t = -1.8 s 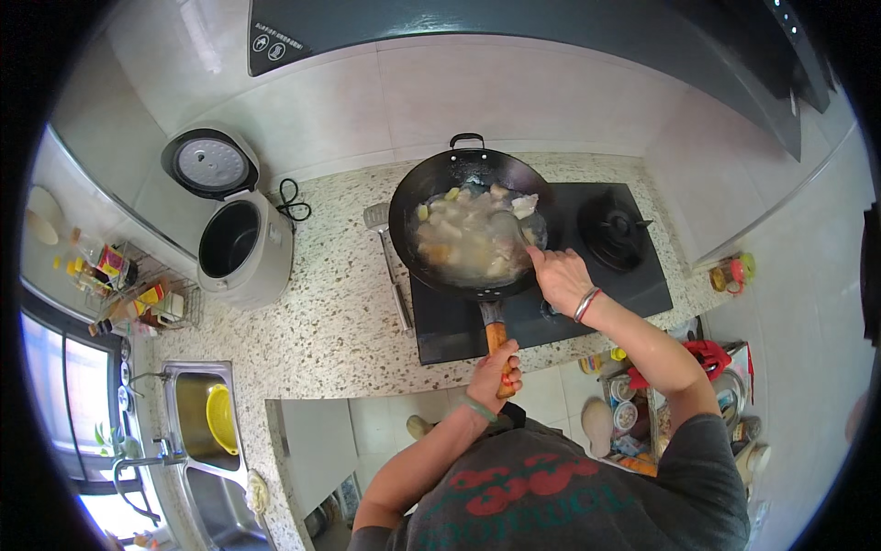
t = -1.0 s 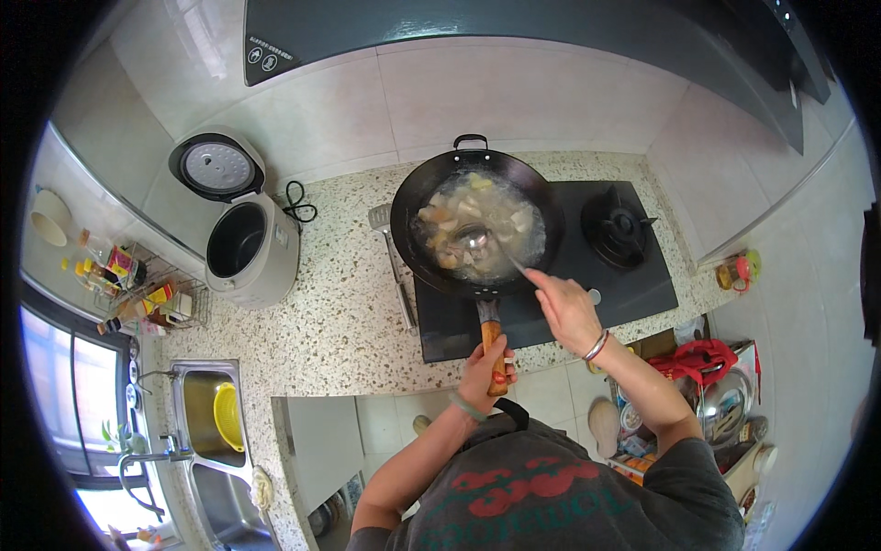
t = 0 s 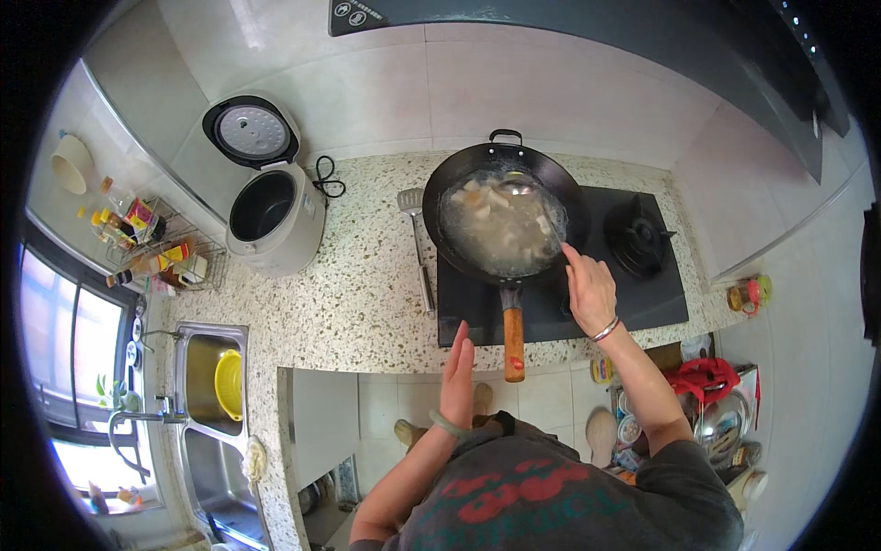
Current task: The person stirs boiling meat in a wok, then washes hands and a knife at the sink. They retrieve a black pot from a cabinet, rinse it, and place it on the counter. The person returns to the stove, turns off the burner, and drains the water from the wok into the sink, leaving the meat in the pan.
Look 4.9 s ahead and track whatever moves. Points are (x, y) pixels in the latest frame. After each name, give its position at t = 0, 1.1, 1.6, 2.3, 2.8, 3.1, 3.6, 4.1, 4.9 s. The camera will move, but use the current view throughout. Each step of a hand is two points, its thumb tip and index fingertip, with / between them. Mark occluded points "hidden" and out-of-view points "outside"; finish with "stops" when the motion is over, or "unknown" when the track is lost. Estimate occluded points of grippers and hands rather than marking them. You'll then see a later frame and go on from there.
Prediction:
metal ladle: (531, 193) (221, 360) (220, 349) stops
white dishcloth: (255, 460) (255, 460) (255, 460) (255, 460) (261, 459) (253, 477) (269, 534) (253, 462) (238, 459)
left hand: (467, 342)/(463, 324) (256, 401)/(269, 385) (246, 405)/(249, 401) (248, 418)/(249, 412) (274, 458)/(261, 450) (274, 473)/(265, 469) (275, 540)/(269, 538) (268, 466)/(259, 458) (238, 451)/(239, 445)
right hand: (571, 268)/(567, 248) (261, 370)/(257, 363) (238, 349)/(238, 344) (249, 341)/(249, 335) (243, 361)/(242, 353) (256, 472)/(244, 469) (273, 524)/(269, 528) (256, 446)/(254, 447) (234, 450)/(233, 451)

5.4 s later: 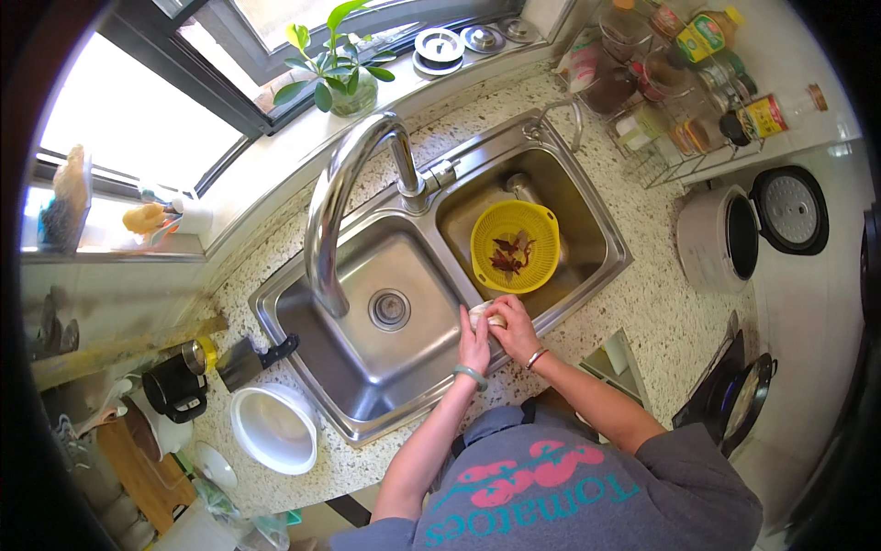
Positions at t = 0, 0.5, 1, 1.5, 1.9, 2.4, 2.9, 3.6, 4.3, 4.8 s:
white dishcloth: (486, 317) (419, 232) (473, 159) (423, 259) (367, 227) (278, 299) (343, 334) (351, 430) (375, 435) (490, 382)
left hand: (481, 317)/(459, 306) (422, 229)/(404, 225) (470, 218)/(454, 203) (423, 266)/(418, 256) (374, 240)/(368, 227) (297, 324)/(308, 302) (344, 351)/(343, 345) (352, 452)/(341, 444) (377, 456)/(364, 443) (502, 407)/(479, 385)
right hand: (489, 323)/(489, 314) (434, 232)/(437, 225) (469, 176)/(480, 146) (433, 264)/(423, 237) (378, 237)/(374, 225) (292, 306)/(282, 298) (347, 332)/(349, 330) (361, 436)/(353, 427) (394, 465)/(379, 456) (499, 397)/(488, 391)

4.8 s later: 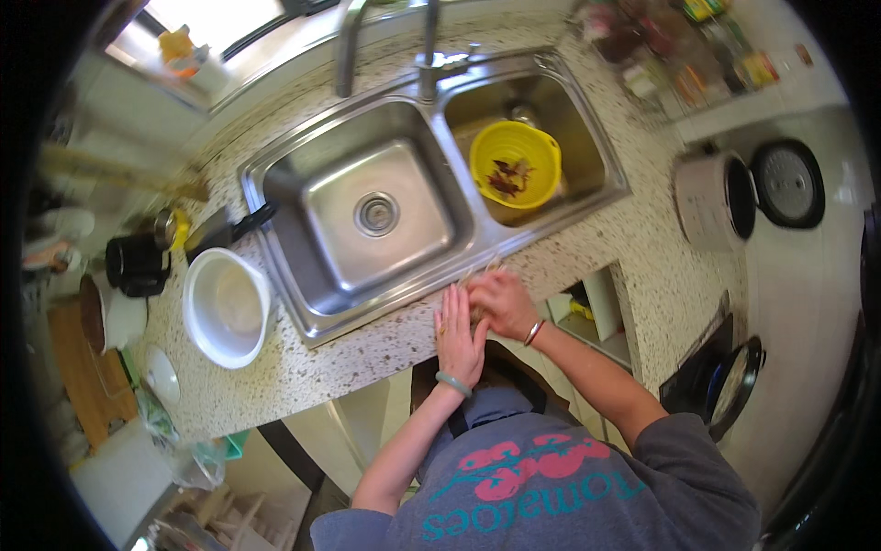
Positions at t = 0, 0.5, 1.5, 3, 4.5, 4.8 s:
white dishcloth: (476, 287) (569, 231) (508, 281) (508, 281) (508, 281) (517, 268)
white ceramic pot: (229, 307) (229, 307) (241, 297) (214, 336) stops
white ceramic lid: (161, 375) (161, 375) (161, 375) (163, 382) (214, 335) (214, 335)
left hand: (485, 321)/(463, 291) (527, 315)/(516, 291) (209, 363)/(209, 356) (160, 388)/(150, 384) (218, 346)/(202, 328) (192, 360)/(172, 356)
right hand: (483, 310)/(473, 299) (567, 250)/(565, 233) (276, 296)/(286, 285) (163, 368)/(170, 343) (338, 288)/(337, 277) (506, 269)/(523, 247)

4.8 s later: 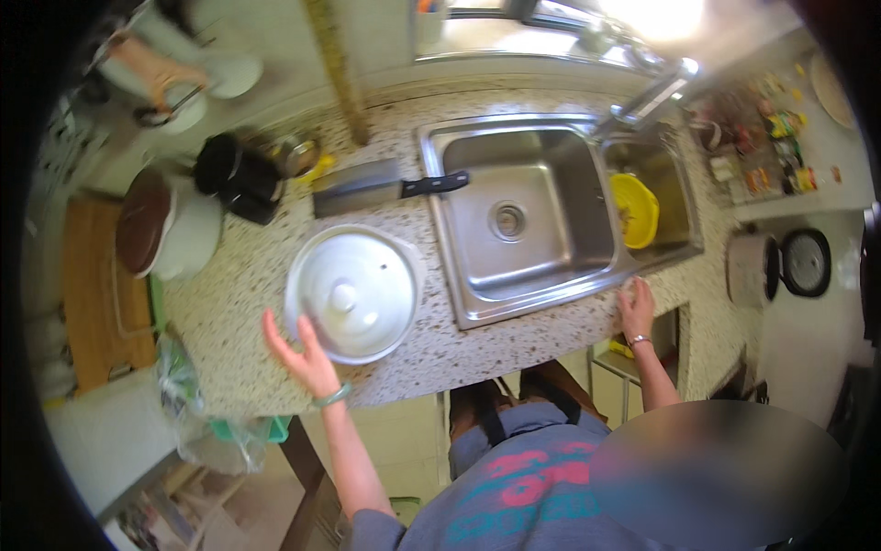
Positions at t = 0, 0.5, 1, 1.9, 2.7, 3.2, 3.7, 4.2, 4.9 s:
white dishcloth: (630, 291) (311, 227) (365, 233) (297, 354) (349, 362) (277, 352) stops
white ceramic pot: (357, 293) (357, 293) (357, 293) (357, 293) (357, 293) (355, 295) (406, 309) (657, 406) (653, 342)
white ceramic lid: (351, 295) (351, 295) (351, 295) (351, 295) (351, 295) (351, 294) (395, 313) (645, 408) (651, 343)
left hand: (308, 319)/(272, 309) (389, 304)/(346, 273) (390, 304)/(346, 277) (300, 354)/(276, 337) (358, 388)/(364, 373) (292, 331)/(289, 318) (316, 344)/(306, 320) (598, 396)/(592, 374) (647, 317)/(644, 311)
right hand: (619, 291)/(634, 276) (338, 264)/(331, 259) (371, 244)/(366, 237) (406, 297)/(401, 270) (388, 289)/(395, 232) (411, 266)/(416, 256) (473, 288)/(479, 275) (656, 417)/(661, 412) (652, 371)/(652, 370)

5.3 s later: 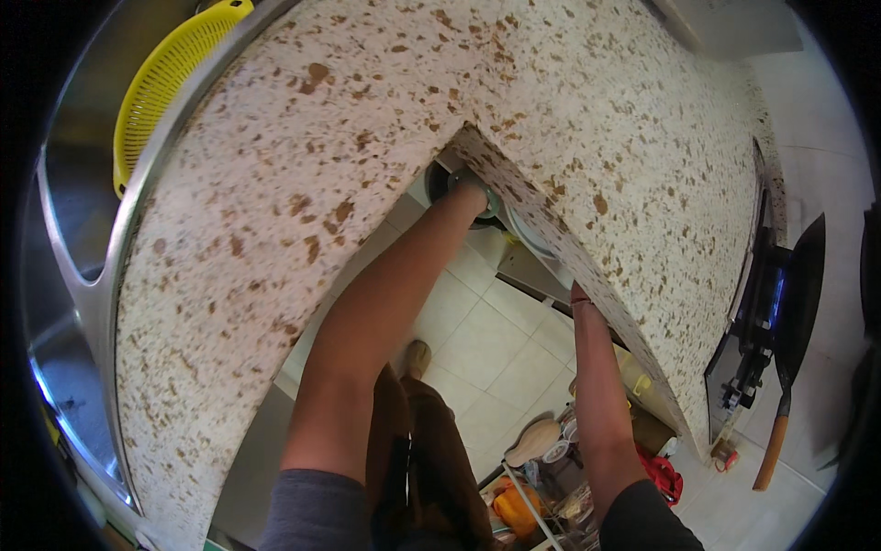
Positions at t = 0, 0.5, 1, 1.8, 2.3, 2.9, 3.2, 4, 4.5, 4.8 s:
white ceramic pot: (534, 237) (534, 223) (534, 207) (534, 207) (534, 207) (534, 207) hidden hidden hidden hidden
white ceramic lid: (541, 234) (543, 221) (545, 206) (545, 206) hidden hidden hidden hidden hidden hidden
black clay pot: (443, 186) (443, 186) (471, 195) (441, 313) (443, 494) outside (133, 520) (115, 507) hidden hidden
black pot lid: hidden hidden (475, 197) (454, 323) (458, 527) hidden hidden hidden hidden hidden
left hand: (500, 129)/(507, 122) (484, 136)/(484, 125) (455, 207)/(448, 200) (401, 295)/(386, 274) outside/(330, 515) unknown
right hand: (608, 244)/(605, 239) (571, 271)/(555, 265) (509, 216)/(504, 212) (480, 343)/(477, 334) (527, 497)/(521, 481) unknown

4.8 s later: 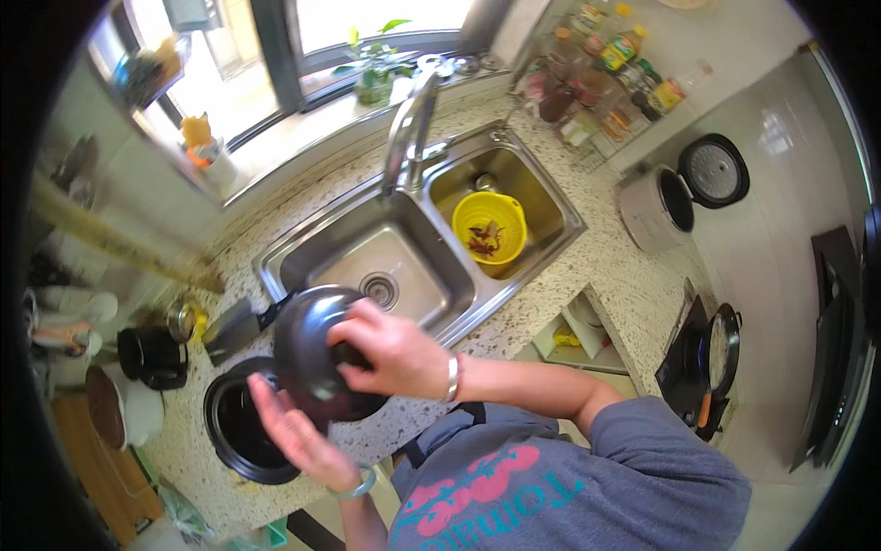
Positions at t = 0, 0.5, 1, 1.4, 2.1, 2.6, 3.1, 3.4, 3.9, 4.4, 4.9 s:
black clay pot: (257, 420) (257, 420) (257, 420) (257, 420) (268, 420) (303, 419) (389, 317) (387, 307) (386, 280) (388, 270) (395, 271)
black pot lid: (330, 354) (574, 244) (579, 239) stops
left hand: (288, 415)/(260, 386) (465, 317)/(461, 307) (500, 263)/(494, 259) (414, 312)/(396, 294) (229, 461)/(234, 446) (252, 465)/(242, 452) (328, 345)/(310, 325) (342, 333)/(341, 320) (348, 315)/(341, 302) (354, 307)/(344, 296) (361, 309)/(354, 298)
right hand: (349, 365)/(338, 339) (584, 240)/(590, 234) (589, 234)/(596, 227) (432, 291)/(419, 295) (303, 388)/(297, 361) (353, 363)/(335, 348) (451, 278)/(429, 261) (440, 208)/(431, 205) (447, 137)/(442, 145) (448, 138)/(444, 148) (441, 166)/(442, 171)

